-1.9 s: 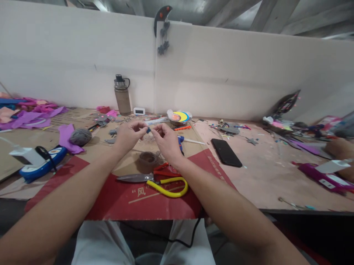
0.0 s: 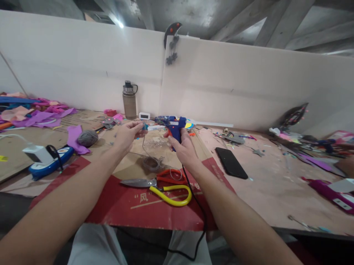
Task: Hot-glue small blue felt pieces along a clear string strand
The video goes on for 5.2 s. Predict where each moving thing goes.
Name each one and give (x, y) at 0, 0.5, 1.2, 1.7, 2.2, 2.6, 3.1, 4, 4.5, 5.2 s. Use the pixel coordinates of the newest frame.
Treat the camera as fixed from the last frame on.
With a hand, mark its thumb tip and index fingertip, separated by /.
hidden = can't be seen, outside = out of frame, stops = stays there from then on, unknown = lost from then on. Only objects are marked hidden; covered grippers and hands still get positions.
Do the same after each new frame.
blue hot glue gun: (174, 126) (168, 129) (168, 130) (168, 130) (169, 130) (169, 129) (176, 127) (186, 147) stops
small blue felt piece: (145, 127) (147, 127) (148, 128) (148, 128) (148, 127) (148, 128) (149, 128) (156, 136) stops
thin coiled string: (145, 152) (145, 151) (146, 153) (146, 152) (146, 152) (146, 152) (146, 152) (151, 156) stops
left hand: (145, 124)/(143, 125) (146, 124)/(144, 126) (147, 125)/(146, 126) (147, 124)/(146, 126) (147, 124)/(146, 126) (147, 124)/(145, 126) (148, 125)/(146, 125) (154, 134)/(156, 134) (158, 134)/(158, 135) (159, 135)/(158, 137)
right hand: (170, 136)/(170, 131) (166, 140)/(164, 133) (165, 140)/(164, 133) (165, 140)/(164, 132) (165, 140)/(164, 132) (165, 140)/(164, 133) (173, 137)/(173, 133) (155, 138)/(163, 134) (160, 135)/(161, 137) (160, 135)/(159, 140)

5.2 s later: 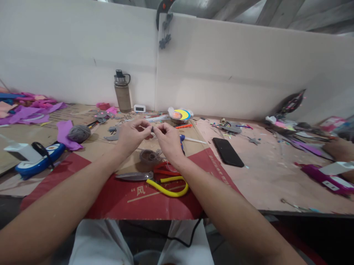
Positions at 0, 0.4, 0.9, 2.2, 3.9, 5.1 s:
blue hot glue gun: (182, 138) (182, 138) (182, 138) (182, 138) hidden (162, 120)
small blue felt piece: (152, 130) (153, 130) (156, 133) (153, 129) (139, 113) (140, 115)
thin coiled string: (148, 151) (148, 151) (149, 151) (149, 152) (141, 145) (141, 146)
left hand: (153, 127)/(152, 129) (155, 127)/(153, 129) (157, 129)/(157, 129) (154, 126)/(151, 128) (135, 113)/(134, 113) (138, 114)/(136, 114)
right hand: (154, 128)/(154, 132) (154, 127)/(156, 131) (158, 127)/(159, 131) (157, 127)/(161, 127) unknown

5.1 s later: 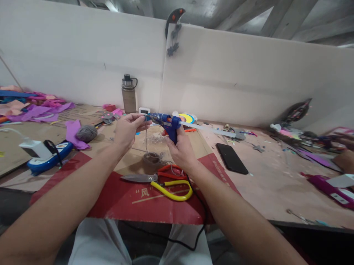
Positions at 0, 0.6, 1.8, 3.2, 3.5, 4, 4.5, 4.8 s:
blue hot glue gun: (170, 124) (169, 123) (168, 124) (185, 142) stops
small blue felt piece: (148, 118) (148, 117) (147, 117) (153, 125) (155, 125) (155, 123) (157, 125) (157, 126)
thin coiled string: (147, 148) (147, 147) (147, 147) (146, 147) (152, 150) (153, 153) stops
left hand: (146, 116)/(144, 117) (146, 116)/(144, 117) (146, 116)/(144, 117) (150, 124)/(152, 123) (151, 124)/(153, 124) (154, 123)/(153, 124) stops
right hand: (167, 137)/(165, 129) (166, 137)/(165, 129) (166, 137)/(164, 129) (161, 129)/(167, 129) (151, 127)/(158, 125) (156, 126)/(156, 127) (157, 125)/(159, 130) (158, 125)/(159, 130)

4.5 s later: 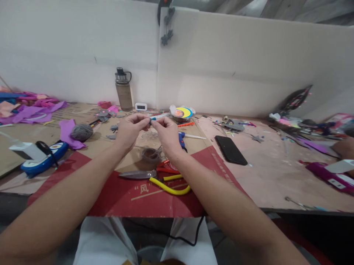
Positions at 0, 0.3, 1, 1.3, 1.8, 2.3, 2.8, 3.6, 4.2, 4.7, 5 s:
blue hot glue gun: (181, 137) (181, 137) (181, 137) (181, 137) (181, 137) (181, 137) (181, 137) (181, 137) (179, 119) (155, 122) (155, 122)
small blue felt piece: (153, 120) (153, 121) (153, 124) (150, 126) (154, 125) (148, 121) (122, 111) (124, 108) (136, 112) (137, 114) (137, 114)
thin coiled string: (152, 150) (152, 150) (152, 150) (151, 150) (152, 150) (151, 150) (152, 151) (149, 153) (139, 148) stops
left hand: (151, 119)/(150, 120) (151, 121)/(150, 121) (153, 121)/(153, 123) (151, 121)/(150, 125) (154, 121)/(153, 123) (148, 117)/(146, 120) (121, 107)/(118, 110) (120, 104)/(118, 105) (136, 111)/(133, 112) stops
right hand: (152, 120)/(155, 125) (153, 120)/(155, 125) (155, 120)/(155, 122) (152, 122)/(152, 124) (156, 120)/(155, 122) (153, 123)/(155, 123) (159, 115)/(156, 121) (178, 125)/(179, 133) (178, 130)/(177, 123) (163, 131)/(165, 118) (162, 133)/(161, 124)

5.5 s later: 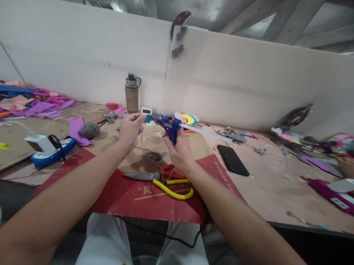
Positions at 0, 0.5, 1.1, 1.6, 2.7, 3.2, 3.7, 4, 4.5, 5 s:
blue hot glue gun: (170, 125) (170, 125) (170, 125) (171, 125) (170, 126) (179, 124) (180, 139) (191, 141) stops
small blue felt piece: (148, 119) (149, 119) (149, 119) (150, 119) (149, 119) (148, 119) (155, 122) (155, 120) (155, 123) (158, 125)
thin coiled string: (145, 148) (146, 148) (146, 148) (146, 148) (146, 148) (146, 148) (154, 151) (155, 150) (156, 153) (156, 154)
left hand: (147, 115)/(145, 117) (149, 116)/(147, 118) (149, 116)/(147, 117) (149, 115)/(147, 117) (149, 116)/(147, 117) (148, 116)/(146, 118) (153, 121)/(152, 120) (153, 119)/(154, 119) (155, 120)/(154, 122) (157, 122)/(156, 124)
right hand: (166, 137)/(165, 130) (166, 137)/(166, 129) (166, 137)/(166, 130) (166, 137)/(167, 129) (166, 138)/(166, 130) (173, 133)/(176, 127) (181, 134)/(186, 135) (154, 131)/(161, 125) (157, 126)/(159, 125) (161, 123)/(162, 125)

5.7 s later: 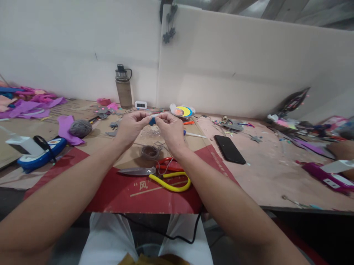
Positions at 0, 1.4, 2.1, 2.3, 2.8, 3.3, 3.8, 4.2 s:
blue hot glue gun: (184, 133) (184, 133) (184, 133) (184, 133) (184, 133) (184, 133) (173, 131) (174, 130)
small blue felt piece: (153, 121) (152, 124) (153, 126) (153, 126) (142, 117) (118, 108) (125, 104) (131, 106)
thin coiled string: (151, 149) (150, 149) (151, 149) (151, 149) (151, 149) (148, 149) (143, 147) (141, 145)
left hand: (152, 117)/(152, 119) (153, 121)/(152, 123) (156, 125)/(156, 125) (153, 124)/(153, 126) (142, 115)/(141, 116) (118, 104)/(116, 109) (123, 101)/(118, 105) (129, 103)/(125, 106)
right hand: (155, 118)/(155, 119) (155, 122)/(154, 121) (156, 123)/(156, 125) (155, 123)/(155, 125) (153, 124)/(151, 128) (144, 128)/(139, 131) (173, 126)/(175, 129) (176, 134)/(174, 136)

